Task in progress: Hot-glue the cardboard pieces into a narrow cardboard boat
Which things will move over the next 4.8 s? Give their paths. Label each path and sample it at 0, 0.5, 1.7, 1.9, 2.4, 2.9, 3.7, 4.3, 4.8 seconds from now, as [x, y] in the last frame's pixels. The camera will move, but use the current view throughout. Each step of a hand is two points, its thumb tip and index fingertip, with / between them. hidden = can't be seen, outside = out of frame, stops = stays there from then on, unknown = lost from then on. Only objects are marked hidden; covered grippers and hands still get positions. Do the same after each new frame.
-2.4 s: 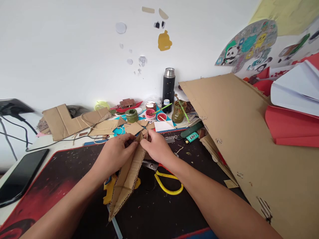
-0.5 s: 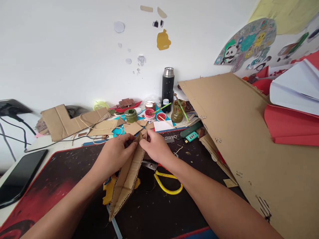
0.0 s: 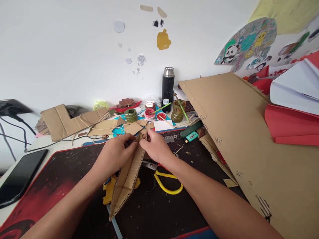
narrow cardboard boat: [128, 173] [128, 174] [128, 173] [128, 173] [128, 173] [128, 173] [128, 171] [129, 166] [131, 164]
left hand: [138, 141]/[137, 145] [138, 141]/[137, 145] [138, 141]/[137, 145] [138, 141]/[136, 146] [138, 141]/[137, 146] [139, 141]/[137, 146] [137, 139]/[137, 143] [136, 135]/[135, 135] [133, 136]/[133, 135]
right hand: [141, 141]/[145, 141] [141, 141]/[145, 142] [141, 141]/[144, 141] [141, 142]/[145, 142] [142, 142]/[144, 142] [141, 141]/[145, 141] [142, 139]/[145, 140] [141, 134]/[145, 135] [141, 133]/[146, 135]

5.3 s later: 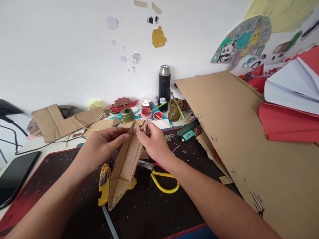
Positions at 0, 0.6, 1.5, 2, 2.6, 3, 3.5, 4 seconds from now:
left hand: [131, 134]/[131, 132] [133, 136]/[134, 134] [136, 136]/[136, 134] stops

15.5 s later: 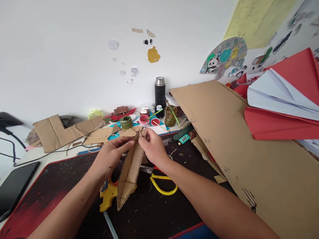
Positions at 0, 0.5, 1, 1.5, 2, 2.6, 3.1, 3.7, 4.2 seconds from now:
left hand: [138, 141]/[138, 138] [138, 141]/[138, 138] [138, 141]/[138, 138] [138, 141]/[138, 138] [139, 141]/[139, 138] [139, 141]/[139, 139] [138, 141]/[138, 138] [133, 139]/[135, 138] [131, 138]/[133, 137]
right hand: [140, 138]/[145, 139] [140, 138]/[145, 140] [140, 138]/[144, 140] [141, 139]/[145, 140] [141, 139]/[144, 139] [140, 139]/[144, 140] [140, 139]/[145, 139] [134, 136]/[141, 139] [132, 134]/[141, 138]

